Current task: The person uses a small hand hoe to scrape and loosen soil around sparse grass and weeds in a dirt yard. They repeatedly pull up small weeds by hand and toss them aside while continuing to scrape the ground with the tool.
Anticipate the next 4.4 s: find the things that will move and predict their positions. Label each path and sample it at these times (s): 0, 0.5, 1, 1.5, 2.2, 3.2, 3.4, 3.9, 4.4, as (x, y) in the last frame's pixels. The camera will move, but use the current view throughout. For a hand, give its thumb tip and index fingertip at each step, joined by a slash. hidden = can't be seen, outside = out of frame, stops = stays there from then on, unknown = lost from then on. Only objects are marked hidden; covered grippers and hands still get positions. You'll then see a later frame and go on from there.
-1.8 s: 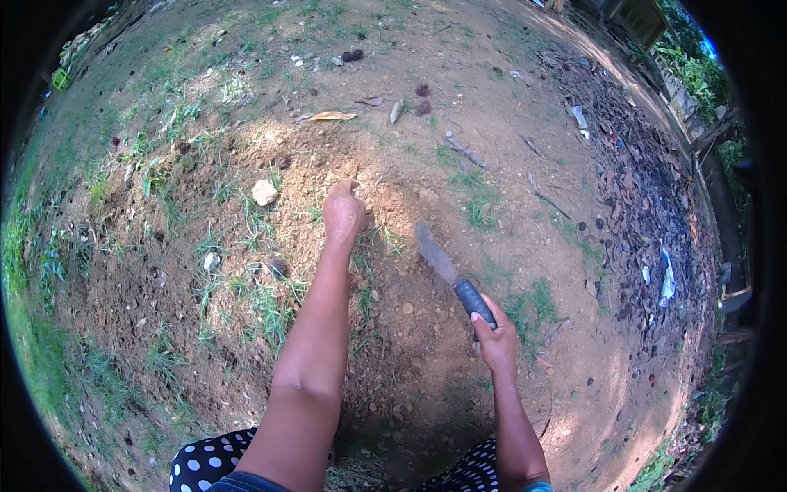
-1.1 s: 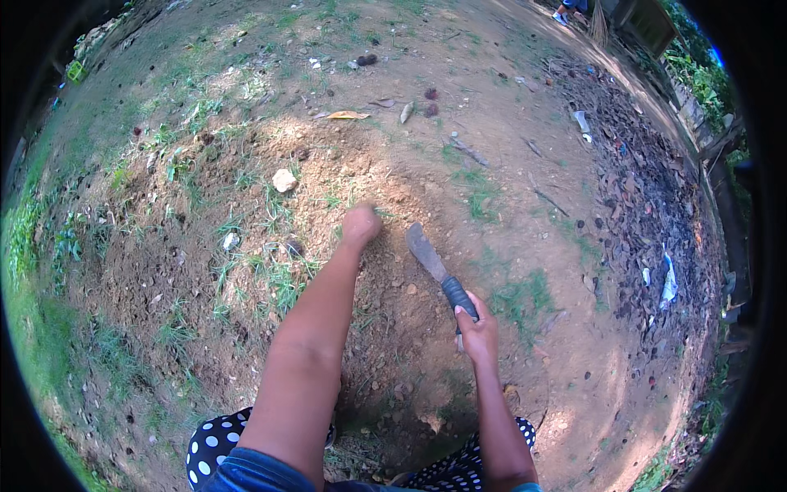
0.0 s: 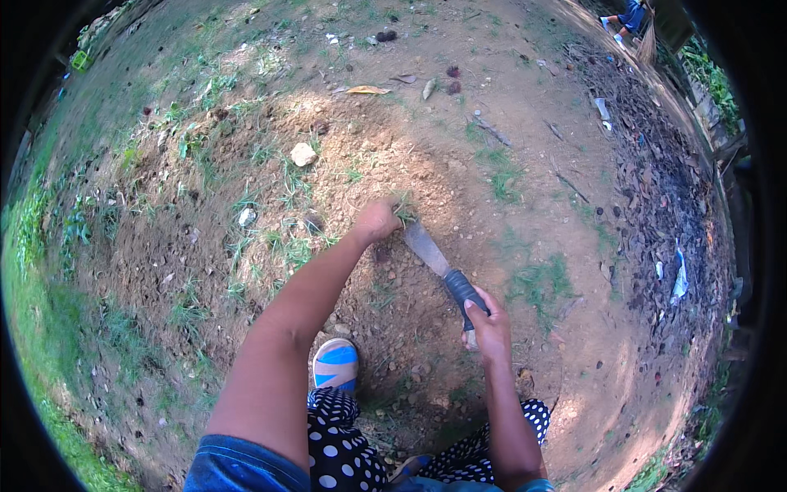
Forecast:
machete-like blade with black handle: (446, 272) (451, 278) (431, 284) (418, 295) (403, 303) (392, 255) (416, 258) (450, 268) (336, 262)
bunch of green grass weeds: (402, 212) (363, 195) (333, 244) (293, 239) (302, 258) (344, 191) (341, 242) (321, 273) (206, 218)
left hand: (398, 224)/(399, 206) (360, 205)/(360, 193) (325, 263)/(324, 240) (290, 219)/(282, 212) (298, 254)/(300, 237) (329, 210)/(328, 190) (337, 219)/(331, 209) (308, 251)/(308, 250) (197, 182)/(195, 184)
right hand: (467, 302)/(470, 289) (466, 312)/(473, 294) (454, 323)/(462, 301) (437, 329)/(445, 307) (427, 334)/(434, 311) (421, 288)/(429, 266) (442, 293)/(449, 272) (504, 326)/(499, 296) (590, 440)/(542, 310)

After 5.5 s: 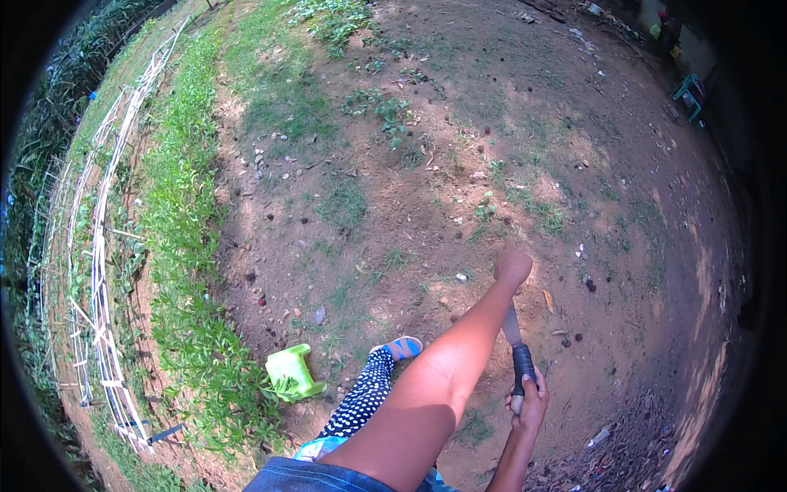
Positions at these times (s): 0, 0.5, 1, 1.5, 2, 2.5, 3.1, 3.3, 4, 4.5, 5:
machete-like blade with black handle: (516, 343) (466, 377) (424, 373) (383, 365) (354, 346) (326, 340) (329, 338) (336, 337) (332, 322) (322, 305) (350, 283)
left hand: (528, 257)/(514, 243) (444, 330)/(434, 321) (353, 321)/(350, 314) (315, 311)/(315, 305) (296, 304)/(296, 299) (264, 325)/(263, 320) (268, 321)/(266, 316) (282, 314)/(280, 310) (284, 290)/(284, 286) (288, 278)/(289, 274) (296, 262)/(295, 261)
right hand: (527, 377)/(530, 366) (483, 403)/(486, 392) (440, 399)/(446, 388) (396, 389)/(398, 388) (365, 368)/(372, 364) (341, 355)/(347, 351) (346, 351)/(352, 348) (351, 349)/(357, 346) (343, 342)/(351, 337) (333, 322)/(340, 320) (361, 297)/(367, 297)

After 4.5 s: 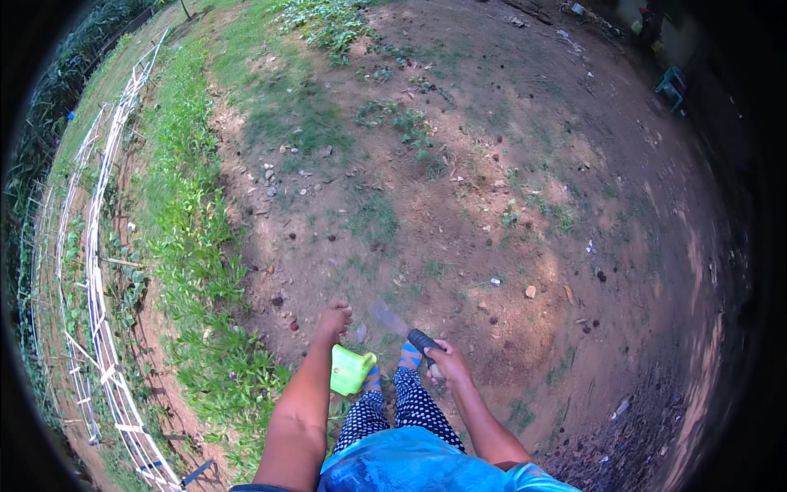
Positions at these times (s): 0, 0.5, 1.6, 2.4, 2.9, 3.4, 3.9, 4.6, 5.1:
machete-like blade with black handle: (409, 333) (431, 306) (402, 265) (436, 245) (427, 230) (414, 205) (413, 187) (426, 195) (405, 215)
left hand: (352, 310)/(348, 305) (360, 292)/(355, 290) (353, 255)/(351, 254) (389, 229)/(385, 229) (365, 226)/(363, 228) (365, 191)/(363, 192) (364, 174)/(362, 174) (387, 180)/(386, 180) (392, 192)/(398, 190)
right hand: (428, 348)/(429, 344) (448, 319)/(447, 317) (417, 280)/(418, 281) (454, 254)/(454, 255) (444, 240)/(445, 243) (424, 220)/(424, 225) (424, 195)/(425, 202) (433, 201)/(433, 206) (409, 220)/(408, 225)

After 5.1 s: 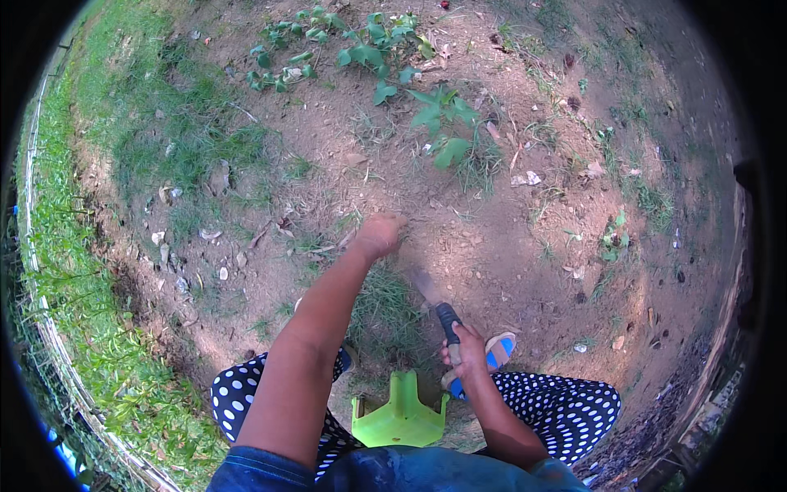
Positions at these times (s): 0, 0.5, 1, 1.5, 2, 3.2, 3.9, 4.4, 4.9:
machete-like blade with black handle: (439, 305) (438, 307) (464, 314) (433, 299) (433, 300) (459, 296) (456, 289) (479, 319) (449, 268)
left hand: (394, 241)/(404, 228) (401, 234)/(402, 225) (400, 247)/(398, 245) (401, 242)/(400, 235) (402, 233)/(400, 229) (380, 224)/(382, 219) (394, 223)/(400, 208) (393, 220)/(393, 211) (380, 221)/(379, 212)
right hand: (452, 326)/(450, 328) (453, 326)/(451, 326) (484, 340)/(483, 339) (444, 325)/(447, 318) (450, 322)/(447, 323) (482, 319)/(475, 318) (474, 303)/(468, 301) (498, 341)/(492, 335) (468, 299)/(468, 287)

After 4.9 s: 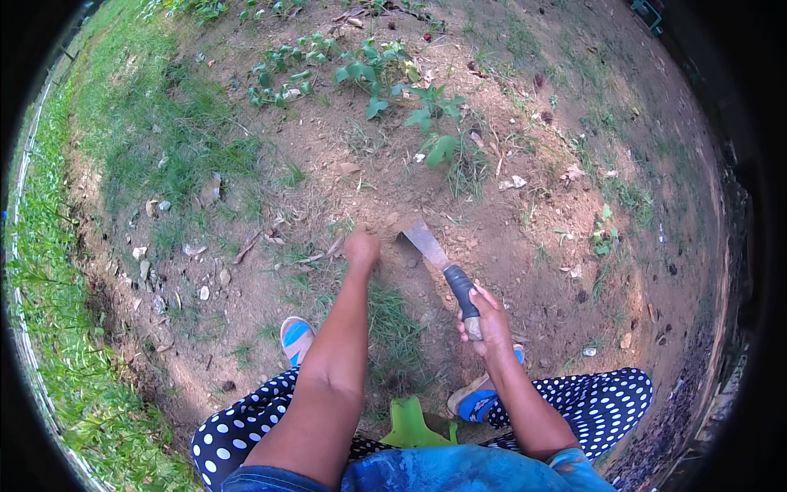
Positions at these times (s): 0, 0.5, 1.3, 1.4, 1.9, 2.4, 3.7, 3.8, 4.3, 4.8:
machete-like blade with black handle: (448, 267) (419, 294) (421, 287) (434, 297) (426, 275) (408, 285) (454, 313) (468, 337) (424, 296) (415, 302)
left hand: (370, 236)/(369, 228) (365, 238)/(366, 231) (378, 234)/(383, 225) (356, 232)/(356, 227) (365, 219)/(363, 216) (354, 214)/(350, 213) (368, 253)/(366, 242) (358, 240)/(352, 235) (348, 223)/(348, 218) (371, 245)/(352, 248)
right hand: (473, 294)/(470, 287) (441, 307)/(437, 312) (435, 312)/(440, 304) (461, 324)/(458, 314) (438, 298)/(447, 280) (425, 305)/(420, 310) (485, 335)/(481, 329) (501, 355)/(495, 355) (448, 317)/(449, 314) (431, 322)/(432, 320)

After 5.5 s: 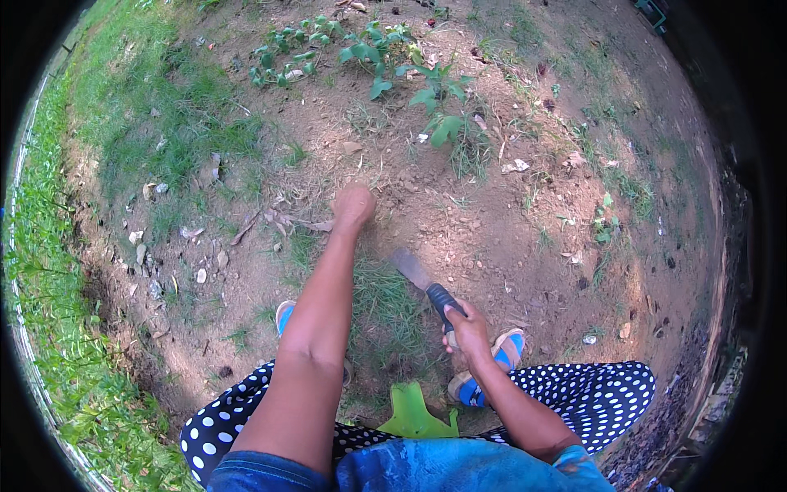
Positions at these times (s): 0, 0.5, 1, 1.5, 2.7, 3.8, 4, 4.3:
machete-like blade with black handle: (430, 288) (455, 307) (494, 317) (436, 292) (418, 264) (449, 258) (438, 285) (425, 280)
left hand: (362, 198)/(358, 197) (389, 243)/(387, 243) (379, 264)/(377, 262) (374, 234)/(373, 232) (374, 227)/(381, 217) (333, 213)/(331, 207) (361, 214)/(359, 207) (379, 245)/(376, 241)
right hand: (444, 309)/(446, 302) (481, 331)/(487, 317) (515, 340)/(514, 325) (466, 314)/(463, 311) (443, 282)/(440, 283) (484, 282)/(479, 274) (462, 299)/(459, 295) (443, 302)/(447, 294)

